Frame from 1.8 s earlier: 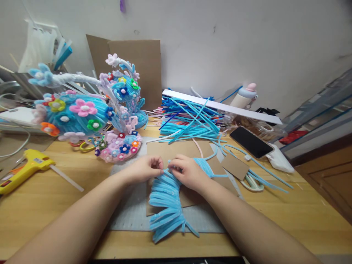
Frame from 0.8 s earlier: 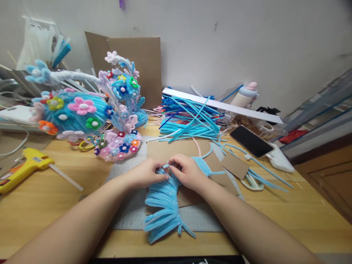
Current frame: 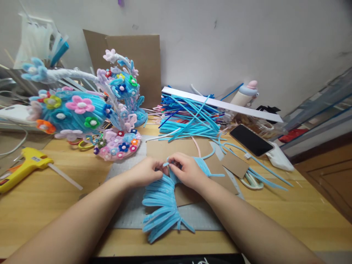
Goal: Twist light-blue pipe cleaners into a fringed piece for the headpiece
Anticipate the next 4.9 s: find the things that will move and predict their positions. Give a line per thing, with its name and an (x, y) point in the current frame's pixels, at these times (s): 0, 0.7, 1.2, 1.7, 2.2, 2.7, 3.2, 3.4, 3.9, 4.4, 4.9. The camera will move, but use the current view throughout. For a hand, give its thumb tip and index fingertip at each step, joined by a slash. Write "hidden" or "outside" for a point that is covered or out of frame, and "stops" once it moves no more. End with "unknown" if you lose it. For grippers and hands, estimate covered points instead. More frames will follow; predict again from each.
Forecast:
left hand: (160, 174)/(168, 177) (162, 175)/(162, 174) (163, 176)/(163, 178) (164, 176)/(161, 177) (163, 176)/(163, 177) (165, 175)/(163, 176) (164, 175)/(164, 176) (164, 175)/(164, 176) (165, 175)/(164, 176) (166, 172)/(163, 171) (167, 169)/(164, 170)
right hand: (172, 166)/(168, 165) (171, 167)/(169, 164) (168, 177)/(168, 180) (168, 176)/(166, 178) (170, 177)/(169, 181) (169, 173)/(168, 173) (170, 176)/(168, 177) (169, 177)/(167, 176) (170, 179)/(168, 181) (172, 167)/(167, 167) (172, 166)/(168, 168)

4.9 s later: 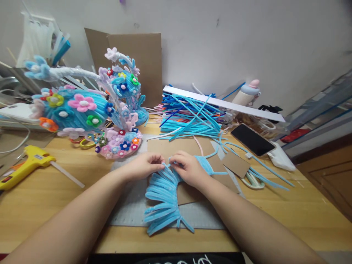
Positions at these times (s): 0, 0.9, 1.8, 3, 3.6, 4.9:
left hand: (168, 168)/(165, 169) (166, 167)/(166, 163) (168, 164)/(163, 168) (145, 172)/(143, 176) (168, 156)/(168, 160) (165, 171)/(170, 165)
right hand: (173, 165)/(169, 167) (169, 172)/(164, 171) (171, 168)/(168, 169) (171, 169)/(170, 165) (174, 158)/(171, 158) (176, 162)/(170, 159)

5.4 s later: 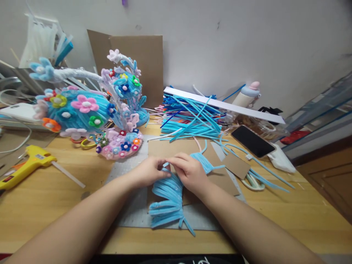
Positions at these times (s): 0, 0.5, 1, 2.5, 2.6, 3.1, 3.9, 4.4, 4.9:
left hand: (170, 175)/(169, 173) (168, 170)/(168, 169) (170, 165)/(165, 164) (163, 174)/(166, 173) (165, 173)/(166, 171) (165, 171)/(167, 166) (160, 172)/(164, 168) stops
right hand: (175, 164)/(165, 160) (178, 163)/(167, 161) (172, 169)/(163, 160) (173, 167)/(168, 169) (173, 168)/(167, 169) (171, 172)/(165, 171) stops

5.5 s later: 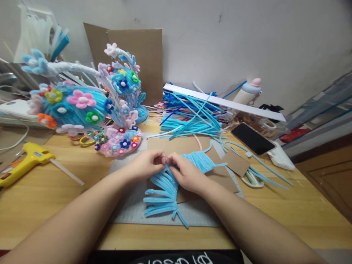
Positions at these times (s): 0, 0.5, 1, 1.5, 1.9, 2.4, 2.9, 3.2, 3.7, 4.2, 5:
left hand: (164, 167)/(165, 166) (166, 171)/(164, 164) (164, 172)/(164, 166) (162, 171)/(164, 170) (162, 170)/(164, 170) (164, 172)/(159, 176) (160, 171)/(159, 173) (156, 172)/(156, 172) (165, 168)/(157, 174) (162, 172)/(165, 169) (160, 174)/(163, 169)

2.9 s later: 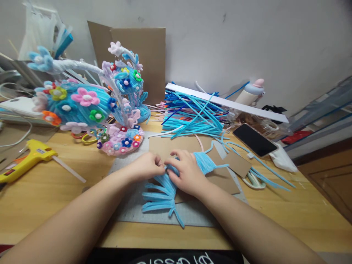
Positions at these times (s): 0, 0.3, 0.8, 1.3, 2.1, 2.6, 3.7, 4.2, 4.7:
left hand: (162, 170)/(160, 172) (157, 171)/(157, 171) (166, 168)/(159, 173) (163, 171)/(166, 168) (161, 173)/(164, 168) (164, 176)/(161, 174) (157, 176)/(161, 176) (159, 170)/(163, 169) (163, 169)/(163, 169)
right hand: (170, 171)/(165, 164) (169, 171)/(167, 166) (168, 167)/(166, 169) (172, 162)/(168, 163) (174, 165)/(166, 167) (174, 165)/(168, 167) (170, 170)/(167, 172) (170, 169)/(168, 171) (172, 168)/(170, 169)

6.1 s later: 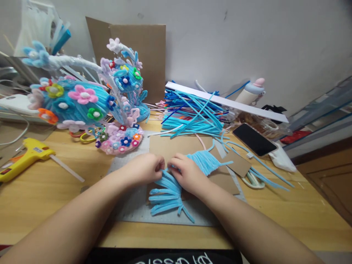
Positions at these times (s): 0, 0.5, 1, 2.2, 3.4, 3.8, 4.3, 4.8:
left hand: (159, 174)/(162, 172) (160, 172)/(166, 171) (163, 169)/(166, 170) (172, 168)/(172, 166) (161, 171)/(163, 169) (168, 166)/(166, 164) (161, 170)/(163, 167) (164, 168)/(165, 164)

